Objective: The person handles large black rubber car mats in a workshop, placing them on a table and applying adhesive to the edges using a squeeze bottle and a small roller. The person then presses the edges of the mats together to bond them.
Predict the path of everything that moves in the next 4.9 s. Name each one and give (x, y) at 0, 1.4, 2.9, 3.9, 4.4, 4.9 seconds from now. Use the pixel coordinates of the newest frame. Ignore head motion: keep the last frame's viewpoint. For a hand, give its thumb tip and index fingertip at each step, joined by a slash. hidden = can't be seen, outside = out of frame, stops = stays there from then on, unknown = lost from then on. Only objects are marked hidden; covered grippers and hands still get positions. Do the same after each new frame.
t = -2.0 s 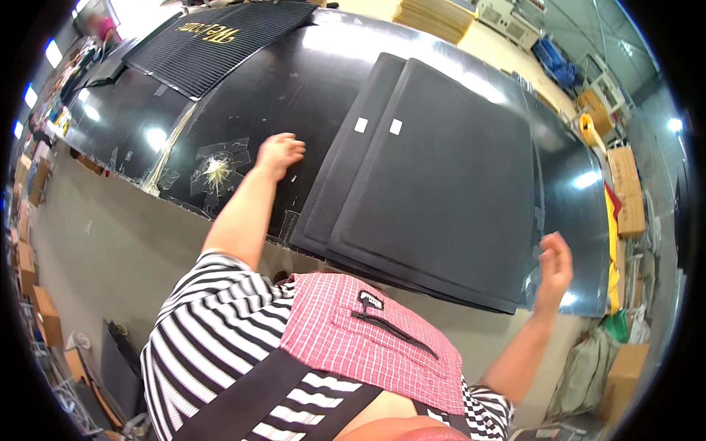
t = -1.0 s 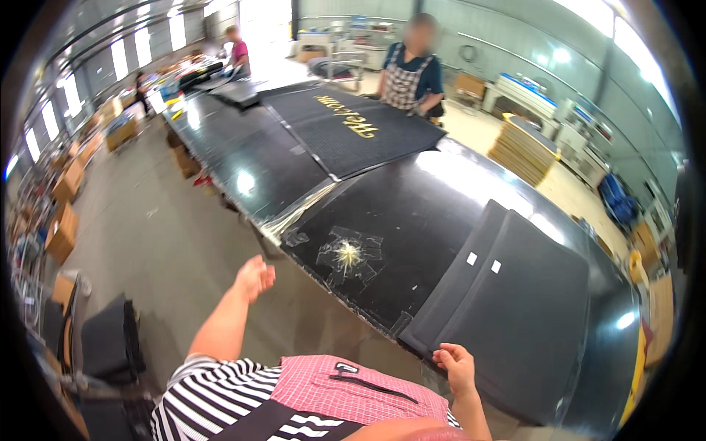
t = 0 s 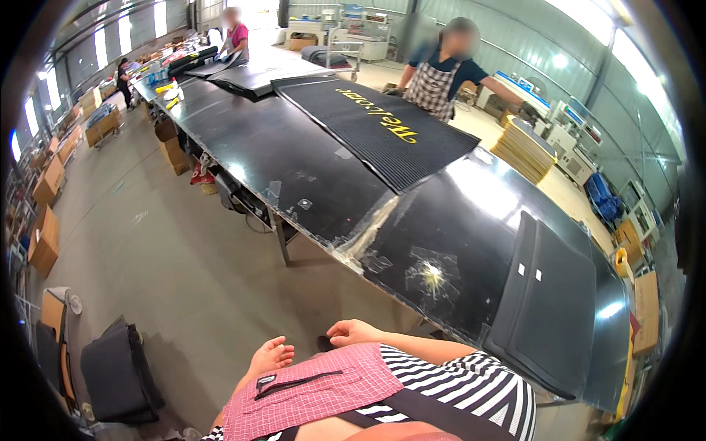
left hand: (282, 346)/(283, 339) (126, 309)/(129, 312) (96, 337)/(96, 338) (123, 252)/(123, 251) (132, 220)/(134, 218) (112, 285)/(112, 285)
right hand: (333, 341)/(329, 335) (138, 261)/(140, 262) (104, 273)/(109, 272) (144, 236)/(151, 235) (184, 245)/(195, 249) (182, 237)/(190, 241)

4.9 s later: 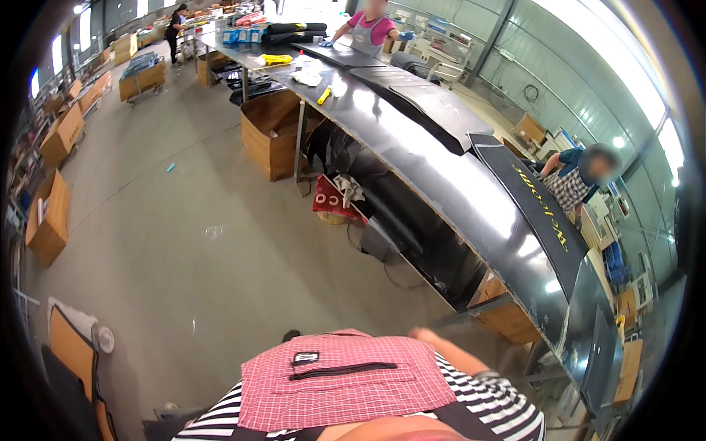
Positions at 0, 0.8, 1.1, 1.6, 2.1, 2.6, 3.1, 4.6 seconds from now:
left hand: (230, 379)/(221, 372) outside outside outside outside outside outside outside
right hand: (405, 342)/(409, 342) (409, 378)/(412, 371) (386, 426)/(382, 416) (396, 431)/(398, 421) outside/(380, 439) (369, 431)/(367, 419) (359, 378)/(360, 370) outside

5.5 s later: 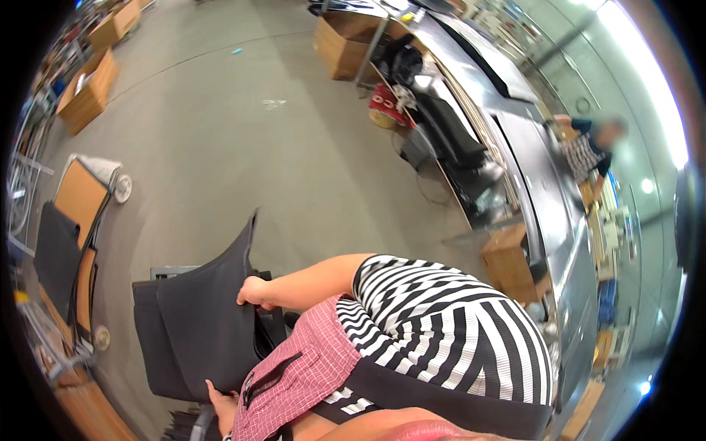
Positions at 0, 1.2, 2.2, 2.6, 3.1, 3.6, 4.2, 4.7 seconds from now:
stack of folded black rubber mats: (210, 325) (307, 278) (378, 339) (472, 333) (625, 298) (570, 321) (577, 322) (575, 319)
left hand: (211, 378)/(219, 376) (250, 300)/(262, 299) (330, 374)/(333, 368) (425, 424)/(415, 415) (618, 373)/(623, 355) (568, 362)/(568, 353) (563, 342)/(559, 336) (551, 323)/(546, 320)
right hand: (236, 302)/(239, 301) (402, 224)/(398, 227) (461, 286)/(457, 289) (553, 282)/(550, 282) (644, 316)/(648, 296) (581, 342)/(579, 332) (602, 324)/(601, 316) (570, 340)/(574, 334)

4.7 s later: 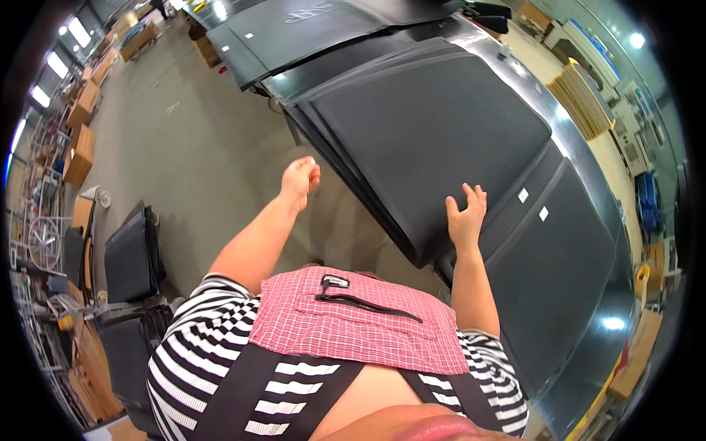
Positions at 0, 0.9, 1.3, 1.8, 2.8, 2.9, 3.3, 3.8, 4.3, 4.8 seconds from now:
stack of folded black rubber mats: (425, 143) (368, 107) (403, 107) (383, 95) (403, 124) (402, 120) (395, 96) (415, 127) (401, 109) (408, 112)
left hand: (312, 160)/(313, 159) (312, 117)/(309, 117) (312, 118)/(314, 120) (314, 106)/(316, 109) (308, 125)/(317, 111) (308, 125)/(318, 111) (315, 101)/(323, 103) (360, 95)/(355, 96) (334, 77)/(331, 60) (389, 48)/(392, 37)
right hand: (448, 199)/(463, 184) (434, 66)/(439, 74) unknown

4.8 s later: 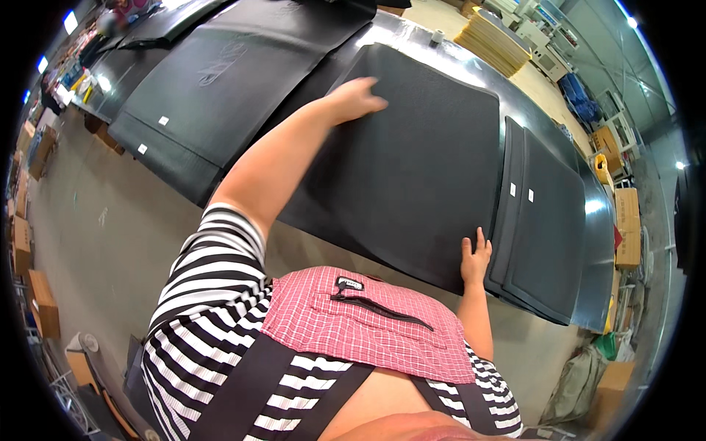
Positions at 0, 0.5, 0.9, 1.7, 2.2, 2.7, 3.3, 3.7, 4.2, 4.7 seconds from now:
stack of folded black rubber mats: (408, 165) (412, 172) (407, 163) (391, 143) stops
left hand: (384, 107)/(374, 85) (363, 157)/(350, 149) (347, 148)/(331, 141) (274, 261)/(265, 261) (206, 294)/(203, 290) (126, 265)/(124, 262) (115, 303)/(118, 310) (75, 240)/(74, 244) (73, 201)/(74, 202) (73, 150)/(74, 150)
right hand: (466, 241)/(482, 230) (483, 230)/(497, 211) unknown

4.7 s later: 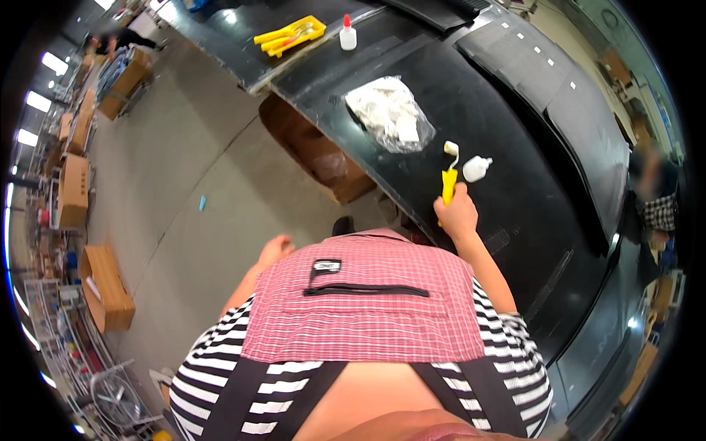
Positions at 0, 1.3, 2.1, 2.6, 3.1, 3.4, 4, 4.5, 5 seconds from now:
small yellow-handled roller: (449, 179) (494, 180) (522, 288) (473, 434) outside outside outside outside outside
white squeeze bottle: (477, 169) (479, 172) (513, 273) (483, 425) outside outside outside outside outside
clear plastic bag of white pieces: (389, 114) (385, 110) (420, 110) (557, 307) (543, 430) outside (562, 440) (583, 421) (600, 405)
left hand: (292, 246)/(290, 241) (403, 149)/(400, 139) (412, 94)/(429, 74) (565, 307)/(590, 301) (553, 430)/(566, 427) outside (568, 439)/(574, 436) (588, 423)/(595, 418) (602, 409)/(609, 401)
right hand: (440, 199)/(455, 192) (468, 176)/(479, 175) (497, 273)/(508, 271) (472, 411)/(478, 413) outside outside outside outside outside

